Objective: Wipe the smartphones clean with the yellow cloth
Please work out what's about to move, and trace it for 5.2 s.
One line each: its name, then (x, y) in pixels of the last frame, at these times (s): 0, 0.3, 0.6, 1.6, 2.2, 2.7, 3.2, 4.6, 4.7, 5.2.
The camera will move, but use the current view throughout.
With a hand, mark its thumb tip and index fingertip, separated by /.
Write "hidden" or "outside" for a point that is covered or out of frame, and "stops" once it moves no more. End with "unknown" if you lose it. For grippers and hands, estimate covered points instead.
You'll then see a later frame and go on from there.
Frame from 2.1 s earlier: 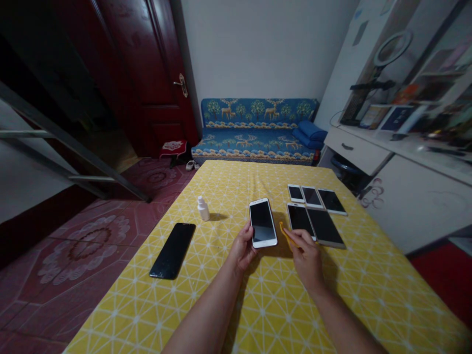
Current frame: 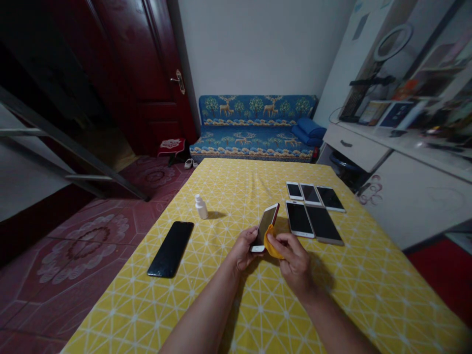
white smartphone in brown case: (264, 228) (262, 225) (265, 226) (260, 223) (255, 219) (260, 222) (271, 229) (277, 228) (276, 230) (264, 237)
yellow cloth: (271, 244) (275, 239) (282, 229) (278, 237) (263, 245) (288, 234) hidden (251, 223) (248, 220) (248, 215)
left hand: (262, 230)/(266, 232) (260, 228)/(261, 226) (260, 229)/(264, 228) (259, 227)/(259, 227) (259, 227)/(256, 218) (263, 229)/(260, 221) (268, 235)/(270, 231) (244, 223)/(244, 216) (243, 219)/(243, 213) (250, 220)/(245, 207)
right hand: (284, 248)/(268, 237) (284, 244)/(272, 232) (290, 239)/(280, 224) (281, 244)/(277, 228) (276, 254)/(258, 241) (290, 237)/(283, 225) unknown

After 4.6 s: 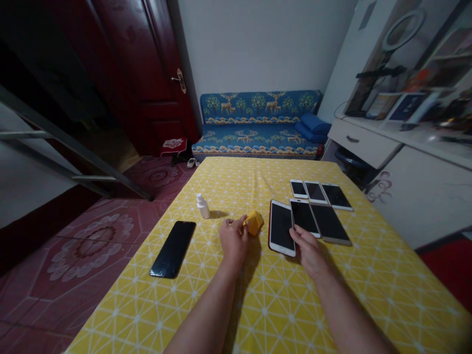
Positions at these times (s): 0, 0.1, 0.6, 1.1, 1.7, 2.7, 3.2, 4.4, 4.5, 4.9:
white smartphone in brown case: (281, 228) (280, 230) (268, 237) (267, 243) (273, 234) (284, 226) (272, 237) (283, 256) (283, 256) (286, 261)
yellow cloth: (254, 222) (250, 220) (251, 215) (255, 213) (262, 218) (270, 224) (257, 217) (265, 224) (265, 224) (268, 229)
left hand: (246, 222)/(246, 216) (245, 218)/(246, 213) (252, 220)/(248, 207) (254, 224)/(256, 212) (263, 231)/(265, 218) (269, 238)/(273, 223) (258, 230)/(259, 214) (260, 234)/(266, 223) (260, 235)/(267, 224) (266, 236)/(269, 227)
right hand: (287, 229)/(283, 224) (285, 230)/(281, 225) (274, 237)/(270, 231) (272, 241)/(268, 235) (278, 234)/(277, 229) (289, 228)/(288, 223) (276, 237)/(273, 231) (285, 246)/(276, 235) (284, 247)/(275, 235) (288, 251)/(277, 239)

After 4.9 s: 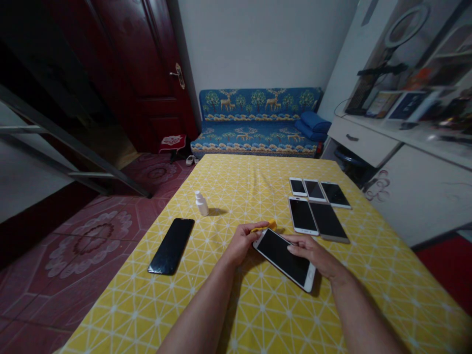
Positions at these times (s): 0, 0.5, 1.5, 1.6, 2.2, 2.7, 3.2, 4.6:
white smartphone in brown case: (284, 258) (272, 220) (289, 217) (288, 217) (281, 220) (276, 225) (273, 229) (274, 232)
yellow cloth: (266, 226) (246, 211) (265, 211) (265, 212) (256, 208) (254, 212) hidden (262, 220)
left hand: (265, 233)/(268, 224) (252, 218)/(246, 207) (269, 236)/(272, 216) (268, 235)/(271, 215) (259, 224)/(261, 209) (251, 224)/(258, 213) (253, 227)/(261, 217) (258, 225)/(263, 219)
right hand: (286, 247)/(276, 236) (290, 225)/(287, 221) (299, 223)/(313, 209) (298, 223)/(311, 208) (291, 226)/(302, 209) (287, 229)/(297, 209) (280, 233)/(287, 212) (285, 232)/(289, 214)

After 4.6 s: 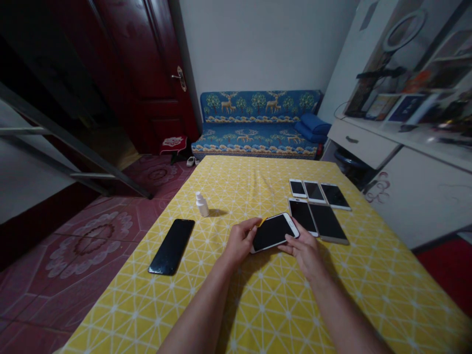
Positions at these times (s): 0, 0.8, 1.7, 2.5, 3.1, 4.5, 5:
white smartphone in brown case: (274, 233) (282, 221) (281, 218) (267, 220) (259, 233) (272, 216) (271, 217)
yellow cloth: (262, 221) (260, 231) (258, 233) (244, 229) (239, 223) (259, 225) (258, 227)
left hand: (258, 226)/(263, 220) (259, 223)/(261, 216) (258, 222)/(258, 215) (244, 215)/(246, 214) (241, 214)/(241, 213) (265, 227)/(260, 218) (263, 228)/(258, 217)
right hand: (285, 233)/(288, 215) (294, 227)/(304, 212) (292, 226)/(304, 211) (295, 224)/(289, 224) (277, 243)/(271, 229) (275, 233)/(285, 216) (275, 234)/(283, 217)

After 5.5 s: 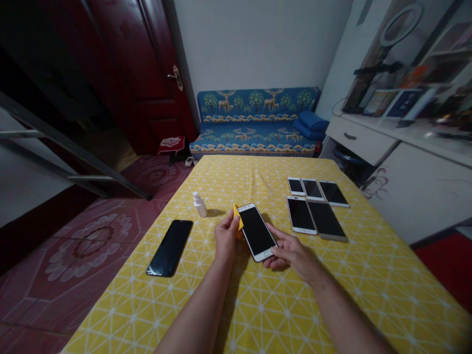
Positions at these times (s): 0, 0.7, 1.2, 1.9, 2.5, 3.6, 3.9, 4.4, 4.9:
white smartphone in brown case: (257, 232) (270, 214) (273, 211) (255, 225) (253, 226) (260, 232) stops
yellow cloth: (238, 218) (258, 225) (262, 225) (242, 216) (241, 209) (247, 216) (243, 217) (256, 222) (265, 228)
left hand: (241, 214)/(237, 210) (264, 226)/(259, 214) (267, 229)/(260, 216) (245, 215)/(242, 208) (251, 218)/(241, 204) (249, 217)/(246, 209) (244, 218)/(242, 212) (254, 228)/(258, 218) (263, 231)/(262, 217)
right hand: (269, 248)/(266, 224) (274, 233)/(283, 216) (276, 231)/(284, 215) (264, 243)/(266, 223) (266, 249)/(257, 230) (267, 239)/(272, 247) (269, 233)/(274, 244) (271, 235)/(274, 240) (272, 230)/(274, 233)

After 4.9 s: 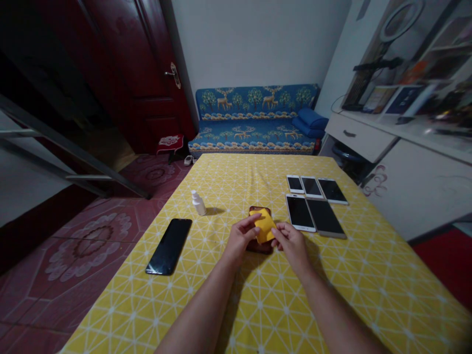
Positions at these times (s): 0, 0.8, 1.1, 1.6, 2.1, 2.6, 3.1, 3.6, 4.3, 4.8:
yellow cloth: (264, 226) (259, 228) (262, 227) (263, 222) (262, 211) (258, 231) (255, 244) (249, 251) (260, 245) (265, 233)
left hand: (262, 229)/(261, 215) (252, 228)/(255, 222) (267, 239)/(272, 237) (264, 229)/(272, 230) (261, 216)/(270, 217) (256, 240)/(265, 234) (253, 257)/(264, 249) (252, 222)/(262, 213) stops
right hand: (271, 228)/(273, 231) (270, 239)/(268, 243) (268, 249)/(262, 248) (267, 250)/(264, 254) (266, 249)/(259, 251) (265, 249)/(259, 251) (273, 248)/(266, 249) (247, 254)/(243, 243) (267, 245)/(258, 249) (272, 236)/(262, 232)

